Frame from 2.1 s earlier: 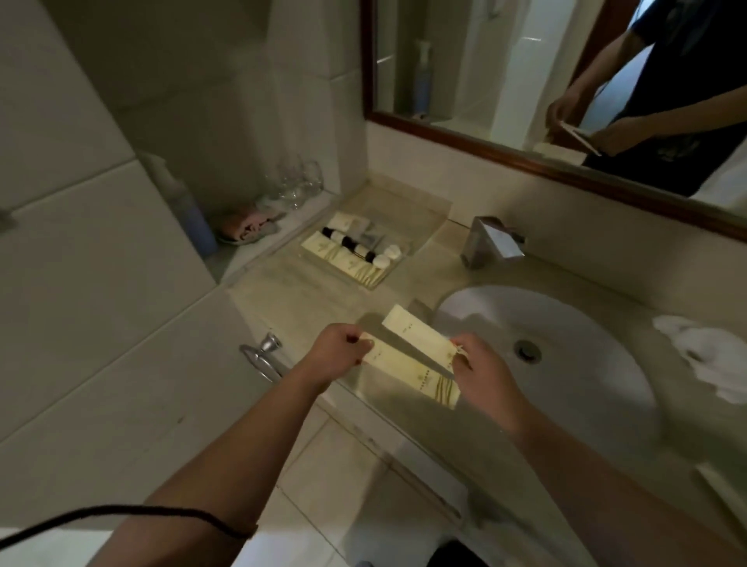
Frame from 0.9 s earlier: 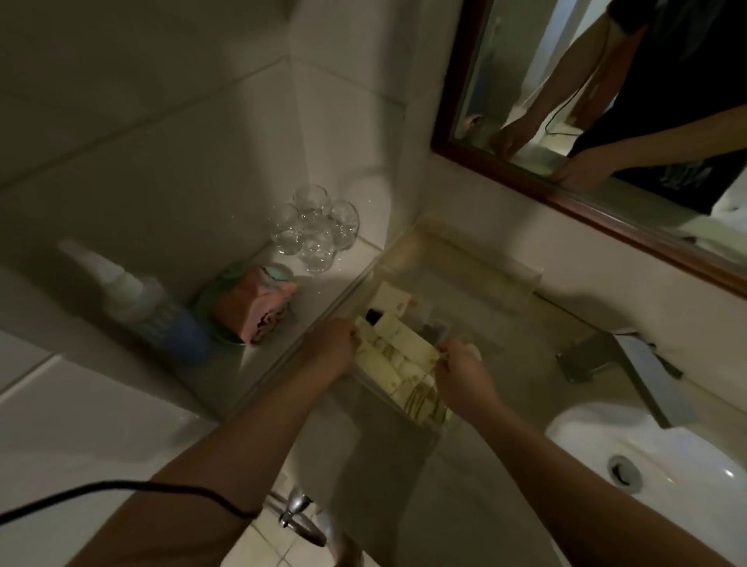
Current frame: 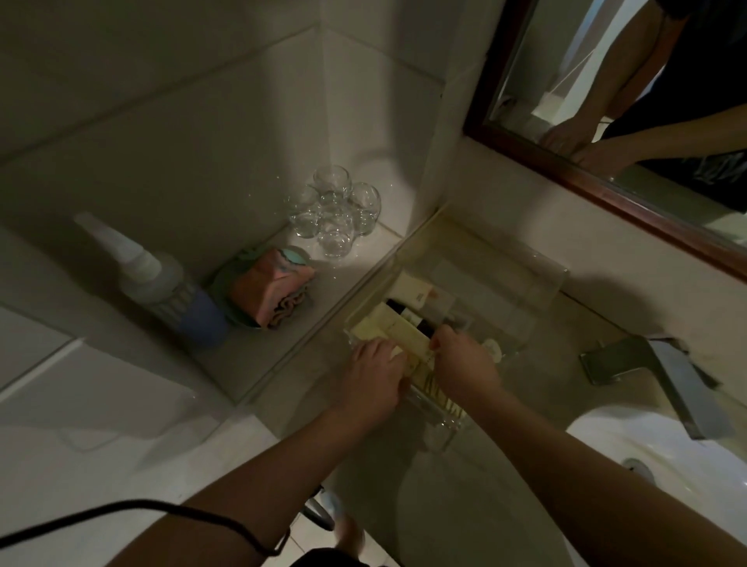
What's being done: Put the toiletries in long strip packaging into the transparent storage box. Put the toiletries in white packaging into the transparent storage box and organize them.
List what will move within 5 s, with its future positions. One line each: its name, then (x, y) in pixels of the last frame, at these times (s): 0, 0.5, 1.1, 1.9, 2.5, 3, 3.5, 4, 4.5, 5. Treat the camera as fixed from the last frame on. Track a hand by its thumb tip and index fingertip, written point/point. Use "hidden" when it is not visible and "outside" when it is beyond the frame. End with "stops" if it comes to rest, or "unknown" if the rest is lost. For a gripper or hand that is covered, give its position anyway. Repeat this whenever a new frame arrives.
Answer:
long yellow toiletry packet: (417, 343) (411, 342) (416, 345) (428, 356) stops
long white toiletry packet: hidden hidden hidden outside outside outside outside outside outside (487, 462)
long white toiletry packet: hidden hidden hidden outside outside outside outside outside outside (518, 441)
left hand: (404, 374)/(399, 358) (390, 380)/(401, 351) (402, 406)/(415, 363) outside outside outside outside outside outside (434, 411)/(423, 405)
right hand: (447, 353)/(434, 345) (434, 357)/(423, 340) (446, 377)/(435, 356) outside outside outside outside outside outside (559, 483)/(540, 469)

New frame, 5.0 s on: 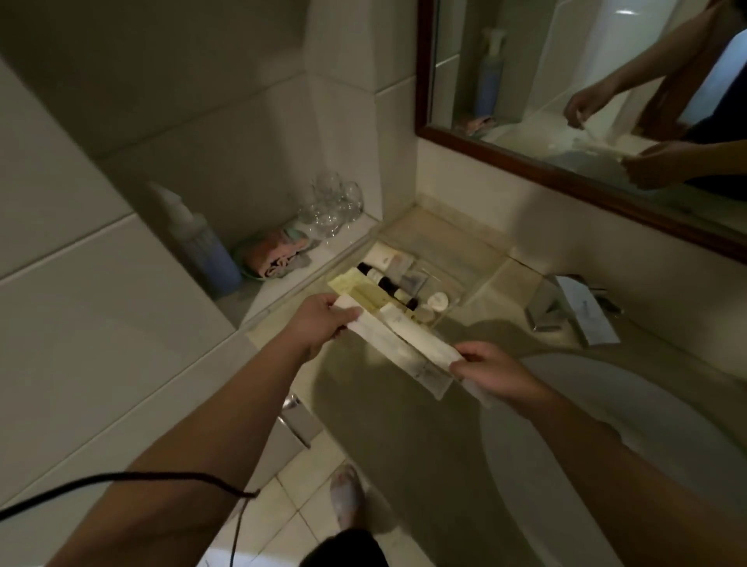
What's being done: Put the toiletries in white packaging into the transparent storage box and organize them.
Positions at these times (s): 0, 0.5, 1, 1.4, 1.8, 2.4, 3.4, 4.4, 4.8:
long white toiletry packet: (393, 347) (366, 302) (367, 305) (370, 311) (364, 310) (359, 302) (344, 270) (321, 182) (321, 182)
long white toiletry packet: (433, 348) (382, 269) (362, 267) (360, 266) (353, 260) (341, 255) (329, 224) (332, 179) (332, 179)
transparent storage box drawer: (393, 292) (393, 292) (393, 292) (393, 292) (393, 292) (393, 292) (393, 292) (387, 292) (404, 274)
left hand: (359, 312)/(355, 313) (347, 270)/(344, 269) (347, 277)/(339, 267) (350, 293)/(354, 278) (362, 305)/(363, 274) (336, 305)/(346, 299) (358, 276)/(362, 255) (326, 271)/(342, 266) (343, 259)/(358, 256)
right hand: (453, 371)/(442, 362) (407, 295)/(406, 292) (397, 302)/(394, 298) (395, 296)/(388, 292) (380, 299)/(375, 292) (383, 290)/(378, 284) (376, 312)/(406, 289) (416, 316)/(419, 318) (442, 295)/(436, 301)

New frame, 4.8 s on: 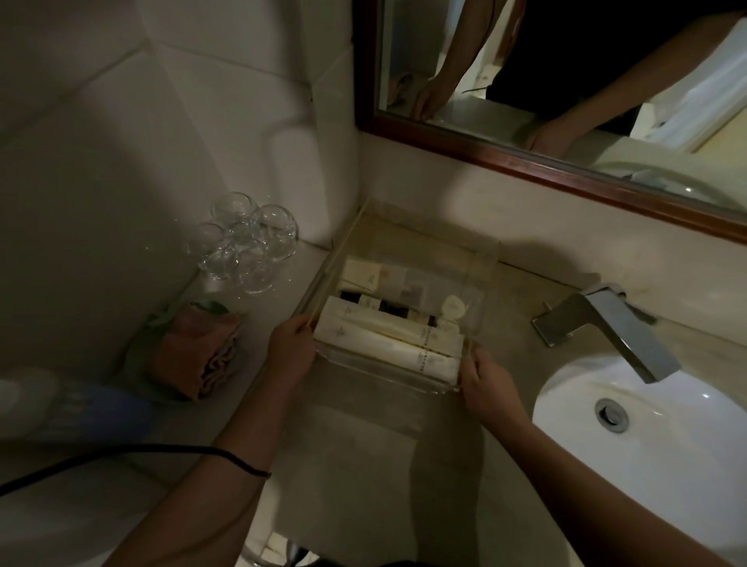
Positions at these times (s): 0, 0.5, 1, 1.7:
transparent storage box drawer: (394, 325) (401, 300) (407, 284) (415, 260)
left hand: (307, 328)/(323, 314) (338, 322)/(341, 292) (341, 311)/(319, 275) (356, 282)/(340, 266)
right hand: (461, 350)/(452, 354) (438, 360)/(472, 330) (444, 348)/(456, 335) (455, 315)/(465, 309)

